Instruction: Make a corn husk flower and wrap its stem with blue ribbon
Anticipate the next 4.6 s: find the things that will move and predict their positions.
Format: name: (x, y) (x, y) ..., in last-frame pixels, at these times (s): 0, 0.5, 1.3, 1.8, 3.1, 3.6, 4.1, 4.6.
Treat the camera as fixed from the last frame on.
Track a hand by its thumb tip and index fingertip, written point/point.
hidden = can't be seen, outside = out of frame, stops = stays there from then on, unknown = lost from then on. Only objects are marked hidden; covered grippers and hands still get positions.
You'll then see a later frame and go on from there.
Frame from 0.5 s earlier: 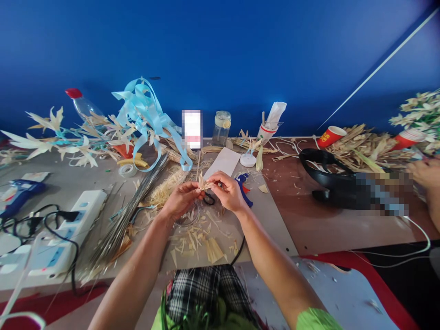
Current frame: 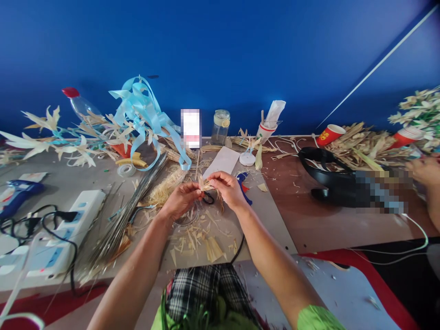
small corn husk flower: (204, 185) (207, 188) (196, 181) (189, 178) (181, 175) (192, 177) stops
blue hot glue gun: (243, 184) (243, 184) (243, 184) (235, 185) (221, 177) (232, 178) (229, 178) (228, 179)
left hand: (203, 192)/(204, 190) (205, 192)/(205, 192) (194, 182)/(194, 183) (190, 182)/(187, 183) (182, 179)/(182, 179) (188, 182)/(186, 182) stops
right hand: (210, 180)/(208, 180) (211, 182)/(210, 179) (229, 169)/(230, 165) (232, 183)/(237, 179) (224, 188)/(213, 188) (225, 190)/(217, 191) (222, 189)/(217, 193) (220, 189)/(220, 196)

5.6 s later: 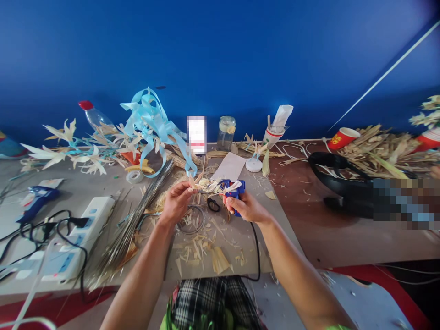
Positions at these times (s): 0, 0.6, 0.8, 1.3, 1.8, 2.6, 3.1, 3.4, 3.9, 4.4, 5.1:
blue hot glue gun: (234, 191) (235, 191) (238, 190) (235, 192) (245, 183) (237, 179) (235, 184) (240, 184) stops
left hand: (194, 190)/(193, 186) (194, 189)/(193, 186) (194, 190)/(193, 186) (194, 189)/(193, 186) (193, 189)/(192, 188) (195, 191)/(193, 189) (195, 190)/(195, 191) (198, 192)/(199, 191) stops
right hand: (226, 198)/(229, 207) (227, 198)/(229, 206) (228, 197)/(229, 204) (227, 199)/(230, 208) (237, 188)/(233, 196) (233, 187)/(241, 181) (239, 183)/(240, 177) (215, 189)/(209, 187) (204, 194)/(196, 191) (205, 192)/(200, 191) (205, 193)/(203, 190)

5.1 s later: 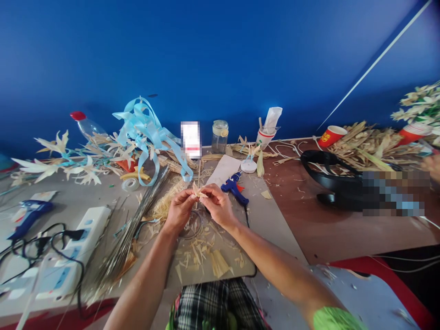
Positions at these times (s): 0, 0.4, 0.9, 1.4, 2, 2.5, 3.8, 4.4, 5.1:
left hand: (197, 196)/(197, 194) (199, 197)/(199, 195) (199, 197)/(200, 196) (200, 199)/(201, 197) (202, 200)/(203, 200) (200, 199)/(201, 197) (203, 200)/(203, 202) (199, 198)/(201, 197) (195, 195)/(194, 192)
right hand: (201, 197)/(199, 195) (200, 196)/(201, 196) (201, 197)/(202, 196) (208, 191)/(207, 195) (208, 187)/(210, 198) (210, 186)/(206, 193) (206, 193)/(207, 199) (211, 188)/(205, 197) (212, 186)/(204, 194)

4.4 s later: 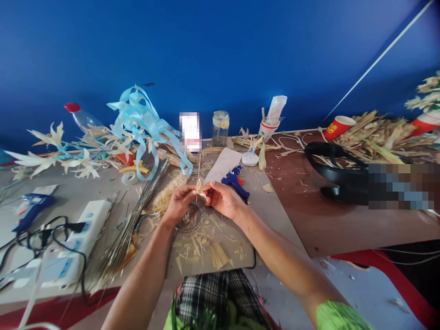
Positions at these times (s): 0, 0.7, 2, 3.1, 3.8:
small corn husk flower: (200, 188) (194, 183) (186, 180) (181, 177) (182, 178)
left hand: (199, 192)/(200, 191) (194, 188)/(193, 185) (189, 185)/(188, 185) (184, 182)/(184, 184) (184, 183)/(184, 184)
right hand: (210, 181)/(205, 190) (212, 179)/(203, 187) (215, 184)/(210, 178) (210, 181)/(208, 177) (203, 171)/(205, 172)

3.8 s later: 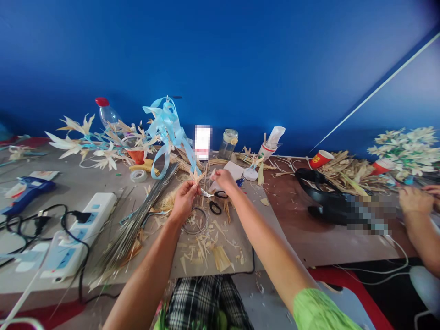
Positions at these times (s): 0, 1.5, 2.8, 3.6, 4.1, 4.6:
long thin pale stalk: (206, 176) (206, 176) hidden (214, 165) (214, 168) (215, 172)
small corn husk petal: hidden hidden hidden hidden (212, 167) (206, 188)
right hand: (211, 178)/(212, 179) (217, 191)/(214, 192) (204, 171)/(202, 172) (214, 159)/(214, 162) (210, 179)/(212, 179) (203, 194)/(206, 199)

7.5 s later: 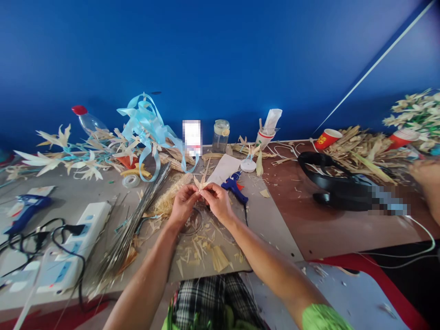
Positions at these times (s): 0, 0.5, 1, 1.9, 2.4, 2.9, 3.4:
small corn husk flower: (199, 184) (200, 184) (200, 184) (192, 185) (191, 187) (189, 183) (179, 180)
left hand: (201, 192)/(197, 192) (200, 192)/(199, 191) (202, 192)/(205, 191) (195, 189)/(198, 194) (196, 189)/(197, 194) (193, 188)/(198, 191) (187, 187)/(187, 186)
right hand: (201, 191)/(202, 193) (203, 191)/(203, 192) (203, 191)/(202, 193) (205, 179)/(205, 181) (210, 156)/(209, 153) (209, 157)/(206, 154) (212, 168)/(203, 166)

